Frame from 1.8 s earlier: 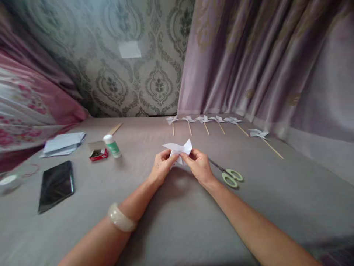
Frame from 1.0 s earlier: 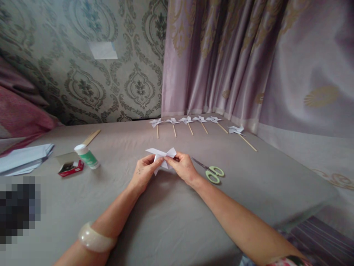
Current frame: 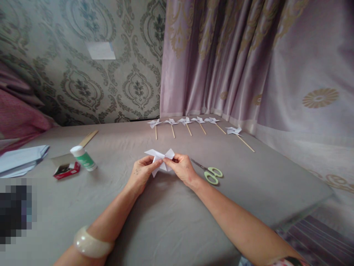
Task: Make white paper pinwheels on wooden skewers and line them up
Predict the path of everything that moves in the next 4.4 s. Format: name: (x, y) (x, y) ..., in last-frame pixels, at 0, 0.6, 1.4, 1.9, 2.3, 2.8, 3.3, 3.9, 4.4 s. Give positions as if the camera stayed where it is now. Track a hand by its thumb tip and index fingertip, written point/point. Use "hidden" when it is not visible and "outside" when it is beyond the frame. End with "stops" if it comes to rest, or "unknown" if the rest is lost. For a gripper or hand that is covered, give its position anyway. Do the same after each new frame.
white paper pinwheel: (162, 159) (162, 161) (162, 162) (162, 161) (162, 160) (159, 164) (159, 163) (160, 164) (167, 153)
left hand: (164, 161)/(161, 162) (164, 162)/(160, 164) (163, 163)/(161, 164) (163, 161)/(161, 163) (162, 161)/(161, 161) (161, 163)/(158, 161) (160, 163)/(158, 162) (160, 163)/(160, 163) (153, 164)/(155, 155)
right hand: (162, 159)/(162, 160) (161, 161)/(162, 161) (162, 162)/(163, 162) (162, 160)/(162, 160) (164, 157)/(163, 158) (166, 161)/(164, 161) (166, 161)/(162, 163) (167, 162)/(163, 163) (168, 155)/(169, 155)

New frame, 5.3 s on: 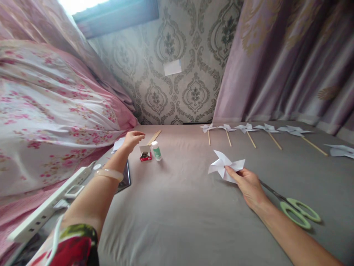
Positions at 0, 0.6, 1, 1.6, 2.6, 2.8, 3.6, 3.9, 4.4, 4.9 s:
white paper pinwheel: (226, 166) (225, 165) (224, 166) (223, 167) (222, 167) (223, 167) (225, 166) (227, 165) (236, 158) (245, 152)
wooden skewer: hidden (157, 135) (157, 135) (156, 134) (134, 116) (127, 110) (188, 141) (202, 147) (215, 153) (219, 155)
left hand: (146, 137)/(146, 136) (154, 140)/(153, 138) (155, 142)/(154, 141) (151, 142)/(151, 141) unknown
right hand: (225, 166)/(226, 169) (225, 165)/(225, 168) (224, 165)/(223, 168) (224, 166)/(223, 168) (224, 166)/(223, 168) (225, 167)/(223, 168) (226, 167)/(225, 167) (228, 165)/(227, 166) (237, 160)/(235, 160) (247, 154)/(245, 154)

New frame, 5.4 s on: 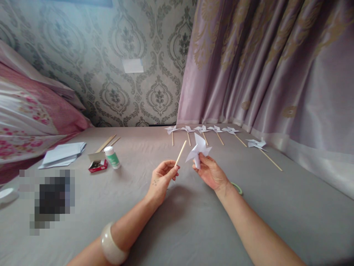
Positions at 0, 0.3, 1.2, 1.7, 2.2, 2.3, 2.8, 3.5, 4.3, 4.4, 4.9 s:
white paper pinwheel: (199, 151) (200, 152) (209, 153) (209, 159) (209, 160) (209, 160) (208, 160) (201, 151) (195, 147) (195, 146) (202, 146)
wooden skewer: (178, 160) (180, 161) (189, 166) (191, 166) (191, 167) (191, 167) (192, 167) (188, 168) (185, 167) (185, 166) (188, 167)
left hand: (180, 168)/(177, 165) (182, 169)/(178, 166) (188, 174)/(185, 172) (189, 175)/(186, 174) (189, 175)/(187, 175) (190, 176)/(186, 175) (190, 176)/(186, 175) (188, 175)/(185, 175) (188, 173)/(183, 173) (188, 173)/(184, 171) (188, 177)/(186, 181)
right hand: (199, 154)/(199, 155) (200, 156)/(200, 157) (204, 158)/(207, 157) (205, 161)/(207, 159) (206, 160)/(207, 162) (205, 160)/(207, 163) (205, 160)/(206, 162) (202, 154)/(201, 151) (197, 149)/(194, 149) (196, 148)/(194, 149) (203, 147)/(202, 147)

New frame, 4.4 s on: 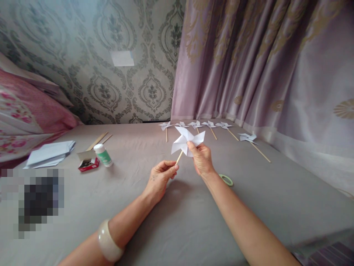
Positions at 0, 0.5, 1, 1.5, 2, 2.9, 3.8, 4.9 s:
white paper pinwheel: (188, 141) (195, 141) (181, 133) (187, 135) (186, 135) (187, 135) (187, 136) (192, 139)
left hand: (180, 167)/(177, 166) (181, 172)/(179, 176) (176, 166)/(175, 169) (178, 167)/(177, 171) stops
right hand: (188, 143)/(187, 144) (196, 141)/(195, 141) (189, 152)/(186, 145) (200, 150)/(201, 136) (189, 159)/(183, 157) (189, 161)/(183, 162) (191, 163)/(184, 161) (206, 152)/(204, 138)

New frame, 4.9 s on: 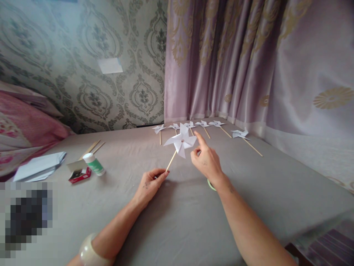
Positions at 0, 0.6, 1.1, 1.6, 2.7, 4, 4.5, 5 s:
white paper pinwheel: (182, 140) (179, 139) (180, 138) (180, 139) (179, 139) (150, 133) (149, 133) (198, 124)
wooden skewer: (170, 163) (168, 162) (169, 162) (169, 162) (168, 162) (159, 158) (159, 157) (205, 144)
left hand: (171, 172)/(170, 175) (169, 170)/(169, 173) (170, 171)/(169, 174) (169, 171)/(170, 174) (169, 171)/(169, 173) (163, 167)/(164, 166) (167, 168)/(166, 166) (169, 170)/(167, 170)
right hand: (197, 152)/(195, 138) (196, 153)/(193, 144) (197, 151)/(192, 148) (194, 154)/(190, 156) (199, 150)/(195, 144) (164, 172)/(166, 172) (164, 174)/(166, 175) (209, 155)/(208, 156)

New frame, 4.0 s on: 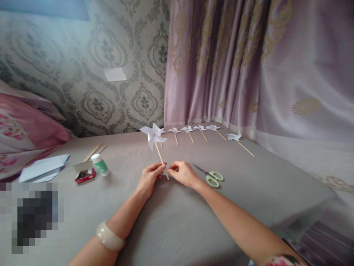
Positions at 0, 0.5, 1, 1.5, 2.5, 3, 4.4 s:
white paper pinwheel: (154, 135) (153, 135) (195, 128) (216, 134) (217, 136) stops
wooden skewer: (161, 158) (162, 157) (202, 146) (223, 145) stops
left hand: (166, 165)/(166, 165) (169, 166)/(167, 166) stops
right hand: (166, 170)/(168, 172) (166, 172)/(167, 174) (206, 156)/(205, 157) (229, 154)/(227, 154) (229, 153)/(229, 155) (231, 153)/(230, 155) (232, 154)/(230, 155)

